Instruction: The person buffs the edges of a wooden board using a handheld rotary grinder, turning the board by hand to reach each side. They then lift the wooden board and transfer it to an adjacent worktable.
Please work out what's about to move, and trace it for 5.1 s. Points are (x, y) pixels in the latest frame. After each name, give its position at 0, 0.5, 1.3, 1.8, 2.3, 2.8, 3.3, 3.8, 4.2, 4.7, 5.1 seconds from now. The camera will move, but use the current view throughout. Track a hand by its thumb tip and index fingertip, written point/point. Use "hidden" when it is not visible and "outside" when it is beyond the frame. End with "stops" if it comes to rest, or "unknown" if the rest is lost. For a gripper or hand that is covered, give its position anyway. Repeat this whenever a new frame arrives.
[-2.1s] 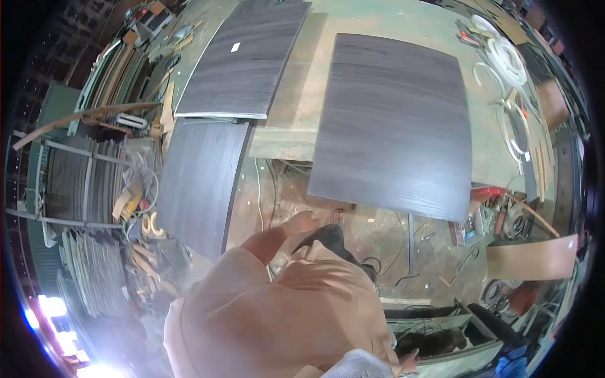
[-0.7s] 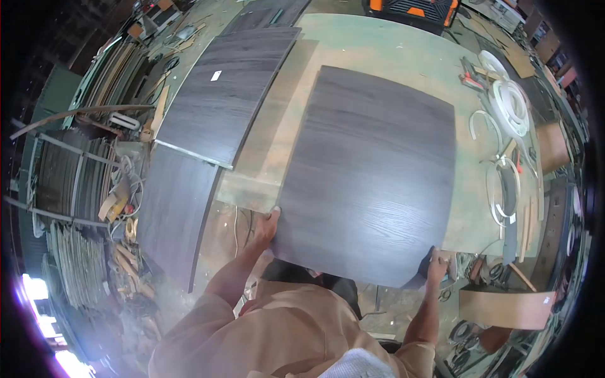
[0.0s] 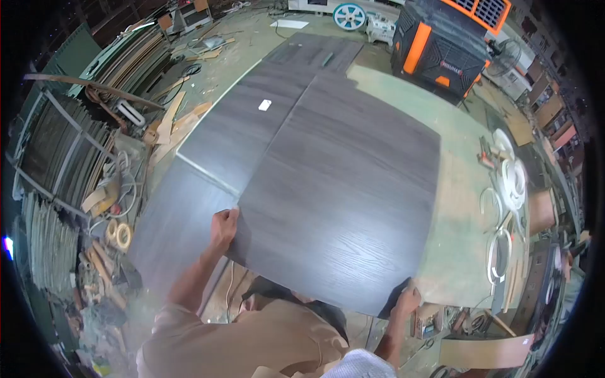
dark grey wood-grain board: (342, 189) (275, 132) (266, 130) (260, 141) (265, 159) (271, 169) (267, 177) (270, 166) (275, 167) (266, 161) (263, 162)
left hand: (236, 208)/(233, 224) (195, 143)/(194, 154) (188, 142)/(187, 144) (183, 159)/(183, 161) (178, 213)/(177, 210) (181, 229)/(180, 231) (202, 187)/(200, 186) (238, 178)/(239, 181) (190, 182)/(190, 182) (188, 170)/(190, 182) (191, 167)/(192, 183)
right hand: (414, 280)/(406, 287) (342, 199)/(337, 208) (308, 190)/(314, 197) (312, 200)/(316, 206) (325, 226)/(336, 228) (332, 231)/(342, 238) (336, 198)/(346, 203) (333, 176)/(348, 182) (330, 171)/(343, 179) (330, 164)/(337, 176) (330, 165)/(343, 176)

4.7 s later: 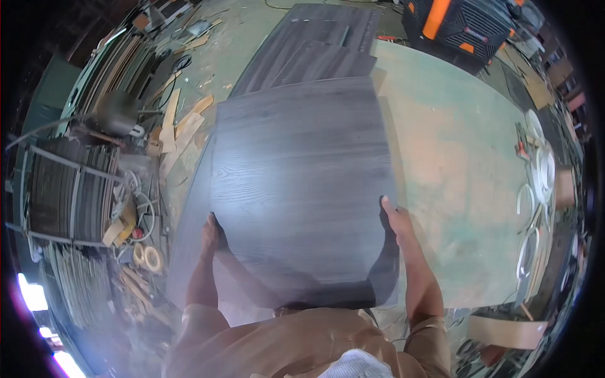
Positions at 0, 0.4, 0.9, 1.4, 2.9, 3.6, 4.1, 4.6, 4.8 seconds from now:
dark grey wood-grain board: (301, 189) (300, 189) (300, 191) (355, 202) (494, 363) outside outside stops
left hand: (209, 213)/(215, 221) (212, 209)/(216, 221) (211, 205)/(219, 210) (295, 199)/(287, 197) (527, 315)/(522, 307) (510, 357)/(505, 349) (488, 374)/(487, 365) outside/(482, 371) (483, 377)/(481, 371)
right hand: (383, 199)/(387, 203) (382, 198)/(392, 200) (385, 209)/(392, 222) (434, 266)/(424, 270) outside outside outside outside outside

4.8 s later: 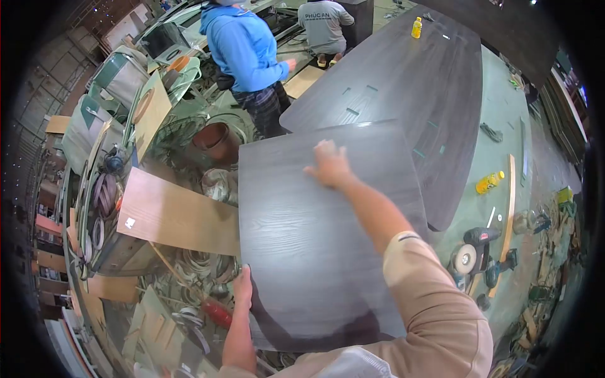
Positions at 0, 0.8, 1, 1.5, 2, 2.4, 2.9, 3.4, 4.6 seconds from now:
dark grey wood-grain board: (326, 236) (332, 210) (339, 203) (361, 169) (371, 144) (383, 138) (397, 128) stops
left hand: (244, 266)/(250, 273) (255, 284)/(260, 289) (255, 272)/(260, 280) (270, 209)/(270, 219) unknown
right hand: (309, 170)/(320, 148) (419, 270)/(441, 256) (429, 279)/(445, 280) (427, 253)/(421, 260) (436, 214)/(433, 223) (409, 245)/(410, 247) (406, 304)/(403, 304) (398, 326)/(400, 324) (407, 328)/(410, 324)

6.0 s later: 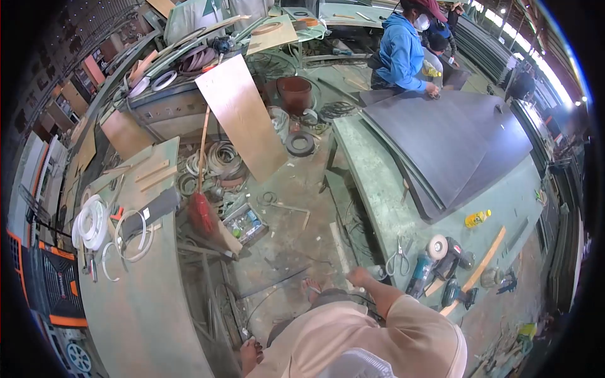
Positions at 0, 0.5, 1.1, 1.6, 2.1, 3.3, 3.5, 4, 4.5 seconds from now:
left hand: (256, 340)/(257, 344) (242, 344)/(246, 346) (247, 368)/(249, 367) outside (306, 371)/(305, 368) outside outside outside (237, 375)/(235, 372)
right hand: (345, 276)/(352, 282) (316, 283)/(324, 283) (315, 297)/(322, 292) (238, 281)/(241, 280) (255, 287)/(257, 282) outside (223, 359)/(223, 349) (247, 287)/(252, 279) (305, 305)/(316, 302)

